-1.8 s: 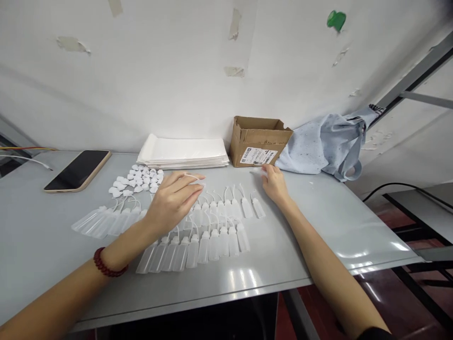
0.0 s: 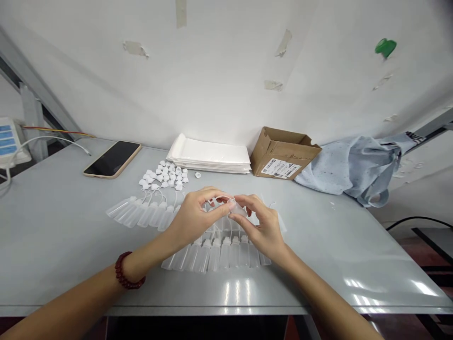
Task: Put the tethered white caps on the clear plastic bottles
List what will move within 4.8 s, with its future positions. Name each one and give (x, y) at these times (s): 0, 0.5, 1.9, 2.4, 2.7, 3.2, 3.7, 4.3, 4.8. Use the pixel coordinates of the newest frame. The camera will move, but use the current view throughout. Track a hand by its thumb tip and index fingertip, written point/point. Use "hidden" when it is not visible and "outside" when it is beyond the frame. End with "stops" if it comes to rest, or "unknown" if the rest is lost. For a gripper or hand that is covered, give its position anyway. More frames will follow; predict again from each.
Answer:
clear plastic bottle: (239, 212) (239, 212) (255, 205) (249, 212) (240, 217) (241, 218) (244, 225) (242, 220) (243, 225)
white cap with tether: (231, 203) (232, 208) (247, 197) (242, 205) (235, 213) hidden hidden hidden hidden
small white cap: (197, 175) (197, 175) (212, 185) (229, 210) (227, 214) (229, 215) stops
left hand: (232, 204)/(234, 205) (236, 209)/(234, 213) (212, 188)/(214, 190) (233, 214)/(239, 203) (230, 219)/(233, 214) (232, 217)/(235, 216) (231, 221)/(239, 218) (236, 218)/(238, 220) (234, 218)/(241, 214)
right hand: (231, 213)/(232, 201) (228, 217)/(229, 201) (251, 195)/(252, 204) (243, 204)/(242, 211) (235, 213)/(235, 217) (233, 214)/(235, 217) (234, 214)/(239, 219) (235, 215)/(237, 216) (235, 213)/(236, 208)

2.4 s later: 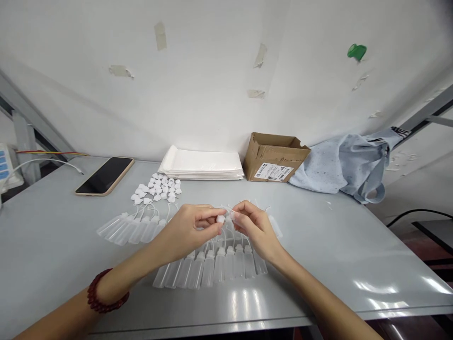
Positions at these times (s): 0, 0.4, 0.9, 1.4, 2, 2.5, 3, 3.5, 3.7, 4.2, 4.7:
clear plastic bottle: (239, 221) (232, 227) (232, 228) (234, 235) (232, 230) (233, 234) (233, 234) (234, 235) (233, 235) (231, 234) (231, 220)
white cap with tether: (233, 214) (226, 222) hidden hidden hidden hidden hidden hidden hidden hidden hidden
small white cap: (221, 219) (217, 224) (219, 225) (219, 229) (219, 226) (220, 228) (219, 225) (219, 226) (218, 227) (217, 226) (216, 217)
left hand: (224, 224)/(230, 212) (221, 229)/(225, 224) (222, 228)/(226, 226) (221, 232)/(229, 228) (226, 228)/(229, 230) (224, 229)/(231, 224) (226, 227)/(227, 225) (226, 230)/(227, 226) (225, 234)/(228, 225) (223, 229)/(226, 224) (219, 217)/(216, 224)
right hand: (234, 213)/(233, 220) (226, 222)/(227, 226) (224, 224)/(227, 227) (224, 224)/(230, 229) (225, 226)/(228, 225) (225, 223)/(227, 218) (226, 222)/(227, 216) (226, 223)/(225, 217) (225, 223)/(225, 217) (224, 223)/(225, 217) (225, 227)/(223, 219)

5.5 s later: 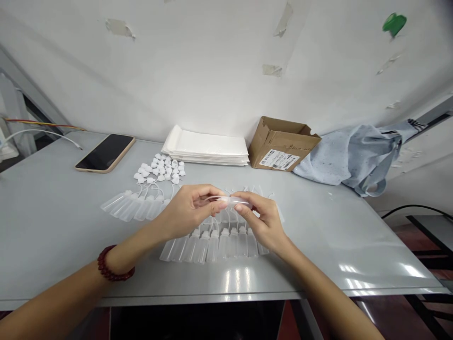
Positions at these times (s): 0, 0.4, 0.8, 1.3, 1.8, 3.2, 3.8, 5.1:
clear plastic bottle: (239, 202) (237, 204) (237, 201) (239, 202) (267, 173) (265, 178) stops
small white cap: (226, 200) (226, 202) (228, 200) (230, 200) (262, 168) (258, 174) stops
clear plastic bottle with tether: (280, 214) (280, 214) (280, 214) (280, 214) (280, 214) (281, 214) (285, 196) (241, 214)
small white cap: hidden hidden hidden hidden hidden (180, 179) (197, 178) (230, 208)
left hand: (229, 202)/(229, 205) (227, 206)/(230, 205) (229, 204)/(227, 209) (227, 204)/(230, 206) (185, 170)/(187, 169) (180, 181)/(179, 182) (199, 181)/(195, 181) (233, 209)/(230, 212)
right hand: (235, 204)/(229, 203) (236, 197)/(243, 216) (236, 197)/(238, 211) (240, 190)/(250, 208) (270, 174)/(266, 170) (273, 209)/(277, 206) (277, 191)/(279, 191) (237, 203)/(238, 215)

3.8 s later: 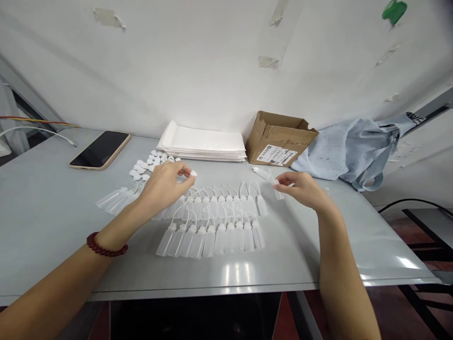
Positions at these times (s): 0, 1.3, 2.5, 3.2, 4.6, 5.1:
clear plastic bottle with tether: (279, 190) (230, 205) (237, 212) (234, 209) (229, 210) (235, 212)
small white cap: (193, 174) (226, 203) (228, 210) (226, 210) (226, 206) (228, 210)
left hand: (195, 176)/(191, 177) (229, 204)/(226, 207) (228, 216)/(230, 210) (232, 216)/(230, 213) (227, 209)/(228, 211) (228, 213)/(228, 214)
right hand: (274, 186)/(275, 186) (233, 198)/(234, 210) (235, 206)/(236, 220) (229, 209)/(236, 224) (226, 211)/(228, 218) (225, 220)/(226, 221)

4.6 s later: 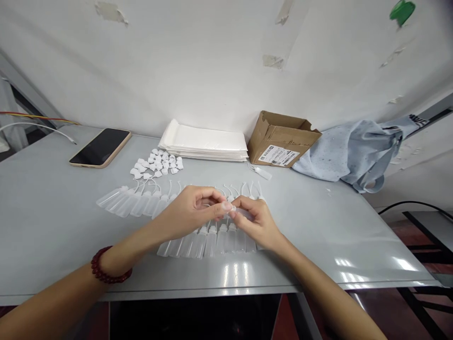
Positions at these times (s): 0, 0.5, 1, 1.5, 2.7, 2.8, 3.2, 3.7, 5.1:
clear plastic bottle with tether: (238, 212) (241, 216) (244, 213) (243, 216) (235, 217) (235, 213) (269, 176) (267, 172) (268, 171)
small white cap: (229, 207) (231, 211) (233, 209) (231, 210) (226, 212) (227, 209) (261, 174) (259, 169) (260, 169)
left hand: (230, 210)/(231, 212) (231, 213)/(231, 215) (232, 215)/(235, 211) (234, 212)/(232, 215) (230, 215)/(233, 216) (230, 211)/(232, 212) (212, 180)/(210, 177) (185, 161)/(185, 160) (182, 174)/(179, 173)
right hand: (229, 212)/(231, 219) (228, 220)/(229, 222) (231, 219)/(227, 213) (233, 220)/(236, 211) (231, 210)/(234, 217) (234, 208)/(234, 211) (261, 176)/(262, 174) (261, 177)/(264, 175) (261, 204)/(267, 207)

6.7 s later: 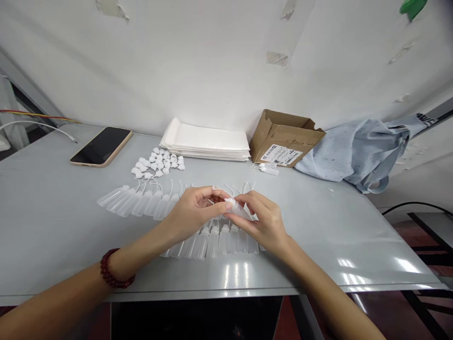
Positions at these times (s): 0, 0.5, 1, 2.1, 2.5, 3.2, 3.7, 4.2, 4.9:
clear plastic bottle with tether: (240, 211) (241, 209) (238, 210) (240, 209) (241, 212) (240, 216) (241, 214) (241, 216) (254, 191)
small white cap: (230, 203) (231, 205) (231, 208) (232, 208) (234, 209) (233, 213) (233, 210) (233, 212) (246, 185)
left hand: (233, 203)/(233, 204) (233, 205)/(233, 207) (233, 209)/(235, 207) (233, 208)/(235, 208) (235, 209)/(229, 224) (234, 214)/(230, 224) (234, 210)/(224, 225) (232, 216)/(221, 230) (212, 189)/(216, 180)
right hand: (228, 212)/(232, 205) (229, 217)/(231, 206) (235, 201)/(234, 216) (236, 197)/(239, 207) (238, 199)/(241, 205) (236, 199)/(240, 206) (239, 196)/(243, 205) (236, 197)/(241, 211) (254, 181)/(257, 189)

